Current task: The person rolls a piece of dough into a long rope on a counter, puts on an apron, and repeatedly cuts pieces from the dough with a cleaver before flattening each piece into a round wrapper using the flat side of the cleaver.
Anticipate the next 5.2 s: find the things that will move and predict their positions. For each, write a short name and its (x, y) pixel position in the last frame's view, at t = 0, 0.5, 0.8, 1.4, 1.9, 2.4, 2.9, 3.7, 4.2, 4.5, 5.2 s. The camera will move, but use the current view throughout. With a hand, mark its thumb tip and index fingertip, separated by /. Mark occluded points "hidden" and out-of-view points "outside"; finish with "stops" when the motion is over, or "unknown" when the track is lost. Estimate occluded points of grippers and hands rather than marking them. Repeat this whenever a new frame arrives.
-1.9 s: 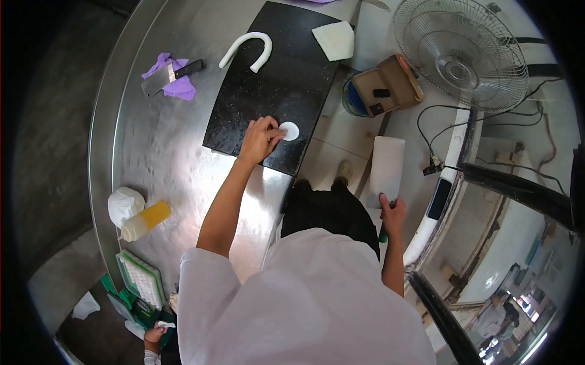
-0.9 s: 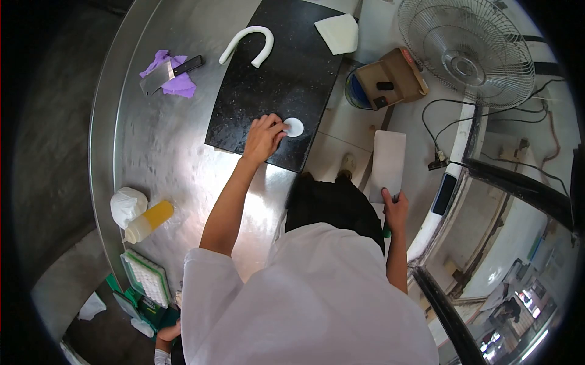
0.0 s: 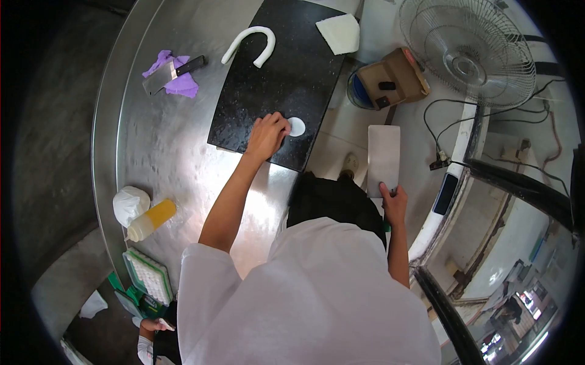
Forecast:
large green-handled cleaver: (384, 164) (380, 164) (380, 162) (376, 164) (360, 145) (368, 56) (348, 41) (385, 173) (375, 157) (367, 157) (306, 147)
left hand: (286, 129)/(288, 127) (250, 104)/(251, 111) (168, 111)/(170, 109) (198, 94)/(185, 86) (326, 113)/(314, 83) (334, 112)/(318, 77) (327, 113)/(316, 81) (303, 110)/(297, 78) (285, 134)/(295, 99) (287, 116)/(285, 89) (289, 123)/(255, 106)
right hand: (381, 182)/(386, 188) (378, 182)/(384, 189) (378, 181)/(384, 187) (373, 183)/(378, 187) (365, 163)/(371, 164) (368, 71)/(370, 80) (351, 51)/(359, 63) (382, 184)/(384, 197) (374, 171)/(380, 182) (367, 172)/(373, 178) (317, 162)/(318, 134)

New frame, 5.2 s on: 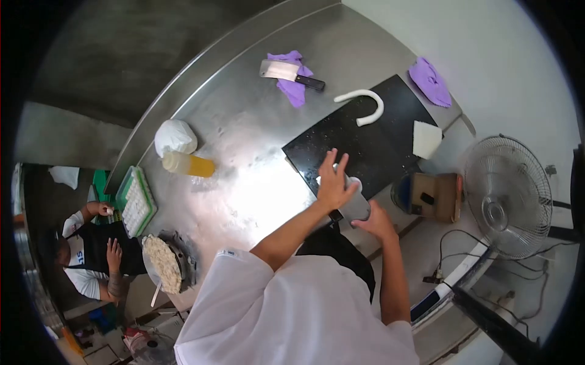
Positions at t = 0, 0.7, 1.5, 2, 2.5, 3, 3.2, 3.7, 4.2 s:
large green-handled cleaver: (353, 206) (371, 176) (361, 188) (363, 180) (367, 190) (372, 182) (369, 176) (367, 181) (366, 186)
left hand: (356, 181)/(344, 152) (383, 168)/(388, 138) (375, 193)/(393, 171) (376, 191)/(398, 169) (377, 202)/(402, 181) (381, 193)/(400, 169) (383, 182)/(400, 155) (381, 189)/(396, 157) (380, 193)/(396, 163)
right hand: (354, 222)/(367, 202) (364, 200)/(382, 187) (357, 216)/(376, 206) (360, 206)/(380, 200) (359, 218)/(380, 213) (371, 210)/(388, 199) (370, 204)/(387, 190) (370, 209)/(385, 194) (369, 214)/(383, 197)

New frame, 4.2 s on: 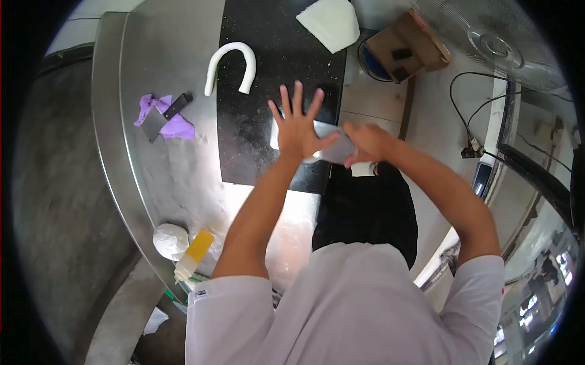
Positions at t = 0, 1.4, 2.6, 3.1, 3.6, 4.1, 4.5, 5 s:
large green-handled cleaver: (316, 142) (319, 123) (312, 124) (314, 101) (348, 162) (336, 105) (324, 184) (317, 137)
round dough wrapper: (310, 159) (310, 159) (310, 159) (310, 159) (310, 159) (310, 159) (293, 166) (241, 172)
left hand: (337, 133)/(322, 88) (341, 118)/(324, 74) (338, 121)/(339, 80) (338, 100)/(337, 59) (309, 140)/(332, 132) (310, 133)/(312, 135) (288, 160)/(287, 152) (237, 181)/(228, 182)
right hand: (347, 164)/(347, 128) (354, 145)/(351, 111) (338, 153)/(346, 118) (345, 127)/(346, 93) (354, 196)/(369, 173) (350, 133)/(358, 115) (340, 210)/(349, 188) (339, 155)/(339, 139)

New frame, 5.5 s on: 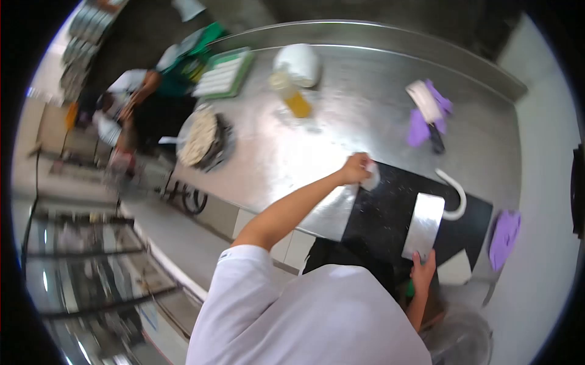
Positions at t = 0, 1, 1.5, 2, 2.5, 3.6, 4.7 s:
large green-handled cleaver: (423, 229) (424, 150) (361, 129) (332, 139) (336, 124) (331, 117) (336, 119)
small black-handled cleaver: (427, 111) (427, 111) (429, 108) (391, 124) (332, 151) (333, 140) (375, 79)
left hand: (370, 174)/(370, 162) (396, 200)/(396, 196) (372, 184)/(361, 193) (338, 185)/(329, 195) (338, 169)/(327, 176) (332, 169)/(323, 176) (331, 174)/(320, 167)
right hand: (415, 250)/(422, 246) (417, 172)/(417, 170) (427, 130)/(435, 121) (413, 113)/(414, 123) (345, 158)/(362, 154) (347, 140)/(370, 141) (388, 100)/(398, 117)

